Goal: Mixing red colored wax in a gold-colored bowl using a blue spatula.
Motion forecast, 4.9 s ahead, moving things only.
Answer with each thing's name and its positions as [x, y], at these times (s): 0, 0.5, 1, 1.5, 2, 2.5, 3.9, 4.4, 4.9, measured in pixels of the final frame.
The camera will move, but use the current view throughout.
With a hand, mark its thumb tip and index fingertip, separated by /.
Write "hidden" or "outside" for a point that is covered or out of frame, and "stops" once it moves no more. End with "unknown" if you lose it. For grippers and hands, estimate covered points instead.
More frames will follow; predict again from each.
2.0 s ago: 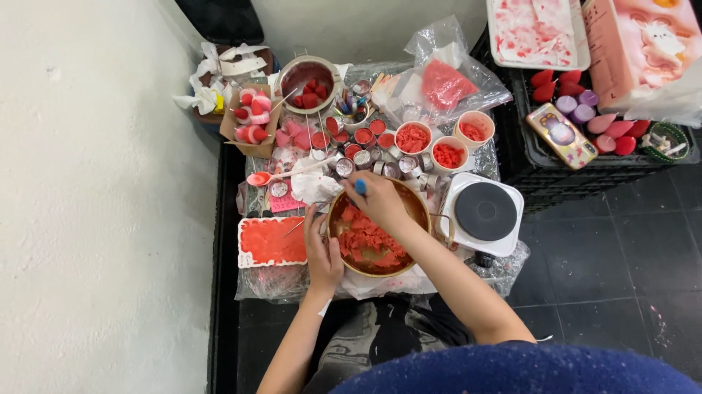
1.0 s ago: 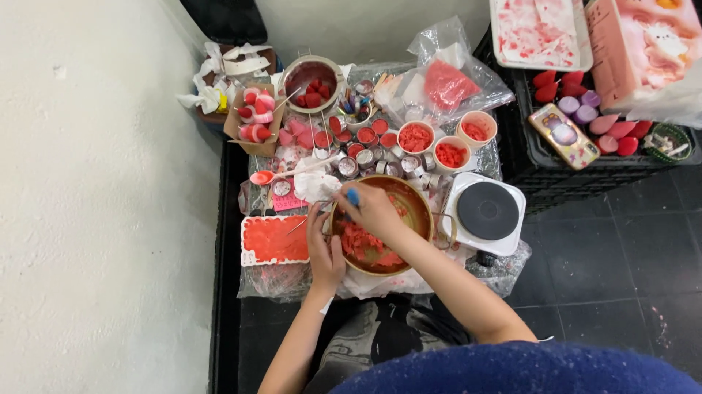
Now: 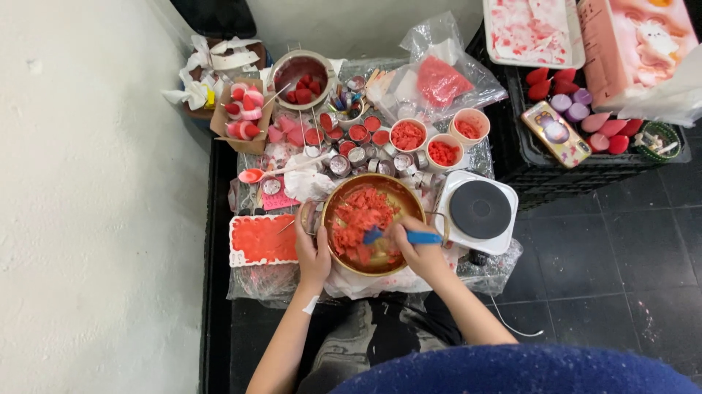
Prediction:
blue spatula: [403, 236] [392, 216] [398, 206] [435, 246] [406, 224] [380, 221] [429, 215] [397, 211] [404, 206]
left hand: [323, 227]/[303, 203] [324, 227]/[305, 204] [322, 226]/[300, 203] [324, 225]/[304, 202] [320, 227]/[304, 204] [321, 228]/[304, 205] [303, 233]/[295, 207] [306, 232]/[312, 215] [321, 232]/[317, 217]
right hand: [399, 226]/[395, 235] [383, 207]/[383, 214] [403, 191]/[399, 203] [429, 231]/[426, 248] [400, 212]/[388, 226] [372, 211]/[372, 227] [418, 202]/[410, 220] [391, 196]/[385, 206] [393, 194]/[386, 205]

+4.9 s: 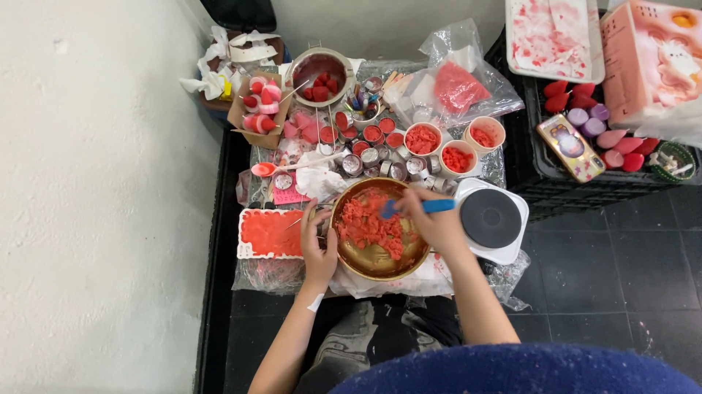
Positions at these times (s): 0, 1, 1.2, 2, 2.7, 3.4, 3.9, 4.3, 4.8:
blue spatula: [418, 208] [383, 223] [397, 208] [404, 231] [442, 231] [438, 235] [419, 238] [403, 231] [412, 219]
right hand: [407, 195]/[399, 206] [373, 212]/[373, 222] [380, 199]/[379, 216] [403, 217]/[400, 232] [431, 217]/[423, 229] [423, 224]/[418, 240] [397, 226]/[397, 232] [388, 217]/[385, 231] [404, 204]/[402, 218]

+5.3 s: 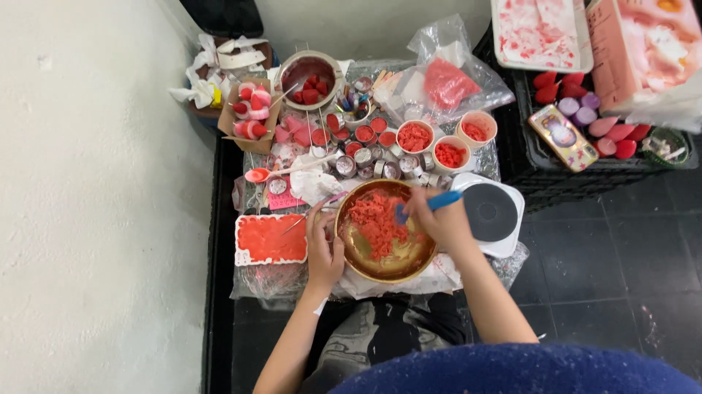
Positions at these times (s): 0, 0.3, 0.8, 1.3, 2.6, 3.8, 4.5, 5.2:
blue spatula: [428, 205] [417, 206] [411, 202] [454, 215] [377, 285] [444, 243] [433, 223] [452, 214]
gold metal bowl: [387, 231] [389, 232] [390, 232] [389, 231] [356, 243] [388, 218] stops
crumbly red wax mixture: [377, 221] [377, 220] [378, 225] [379, 222] [350, 226] [374, 209] stops
left hand: [338, 235]/[332, 214] [340, 235]/[334, 214] [340, 235]/[334, 214] [337, 237]/[336, 214] [295, 227]/[295, 214] [334, 219]/[324, 205] stops
right hand: [416, 190]/[414, 209] [402, 192]/[402, 212] [396, 187]/[393, 205] [442, 195]/[431, 213] [356, 277]/[364, 275] [440, 217]/[431, 235] [419, 207]/[415, 223] [431, 198]/[421, 215]

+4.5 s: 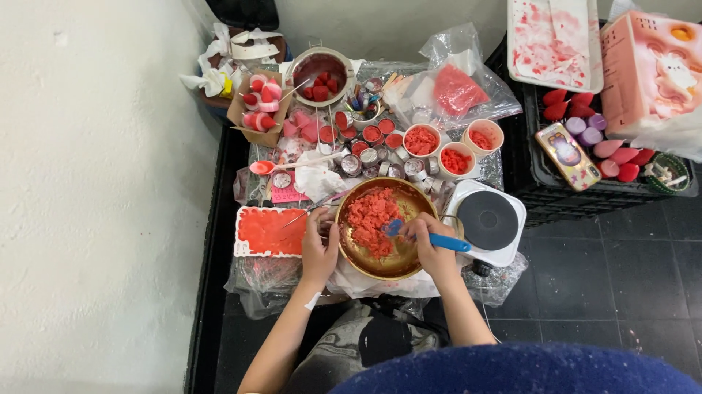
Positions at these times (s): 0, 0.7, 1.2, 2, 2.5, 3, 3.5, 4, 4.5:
blue spatula: [428, 238] [447, 231] [406, 225] [438, 219] [411, 231] [424, 221] [412, 236] [429, 218] [402, 225]
right hand: [416, 221]/[410, 236] [428, 213]/[417, 229] [388, 209]/[386, 220] [417, 197]/[407, 218] [390, 217]/[387, 237] [402, 204]/[398, 220] [398, 224]/[394, 231] [404, 212]/[403, 228] [394, 202]/[391, 207]

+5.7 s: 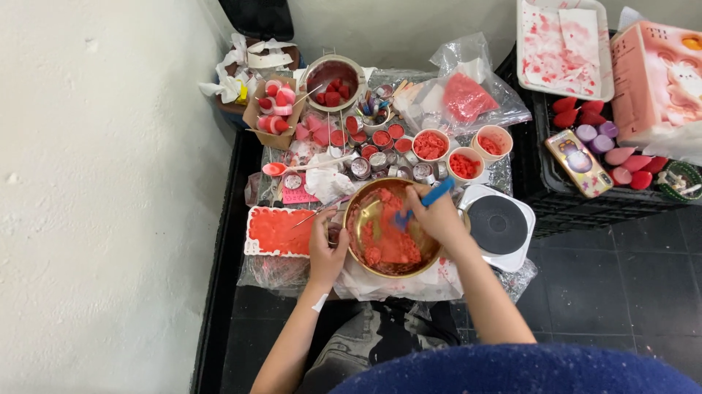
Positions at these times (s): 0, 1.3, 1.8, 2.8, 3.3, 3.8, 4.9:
blue spatula: [423, 202] [437, 221] [435, 217] [433, 228] [417, 233] [432, 231] [436, 240]
gold metal bowl: [394, 228] [390, 228] [391, 228] [396, 233] [400, 234] [402, 242] [396, 232]
crumbly red wax mixture: [393, 235] [377, 224] [378, 226] [382, 234] [385, 237] [400, 248] [400, 244]
left hand: [345, 231]/[334, 213] [341, 228]/[330, 217] [343, 228]/[332, 217] [347, 230]/[337, 218] [352, 231]/[343, 218] [352, 231]/[344, 218] [384, 239]/[383, 229]
right hand: [401, 197]/[402, 217] [421, 211]/[415, 221] [420, 199]/[412, 211] [409, 224]/[408, 239] [412, 211]/[407, 221] [409, 229]/[407, 238] [421, 230]/[422, 223]

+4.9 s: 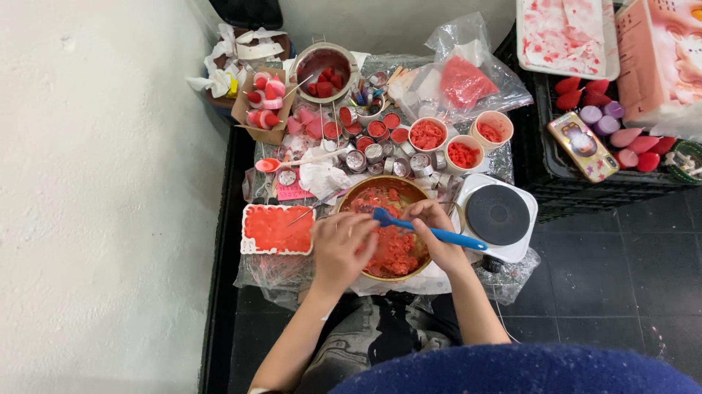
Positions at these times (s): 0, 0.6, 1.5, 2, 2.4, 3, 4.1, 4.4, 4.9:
blue spatula: [429, 231] [419, 233] [462, 218] [459, 220] [459, 224] [458, 229] stops
left hand: [375, 233]/[373, 223] [387, 226]/[384, 220] [388, 241]/[383, 239] [403, 273]/[401, 255] [394, 256]/[392, 246] [389, 270]/[391, 254] [391, 266]/[397, 240] [391, 265]/[397, 245] [383, 241]/[386, 223]
right hand: [413, 222]/[414, 214] [401, 223]/[401, 223] [451, 202]/[451, 211] [451, 210]/[444, 210] [454, 213]/[446, 215] [456, 217]/[449, 223] [450, 220]/[444, 224] stops

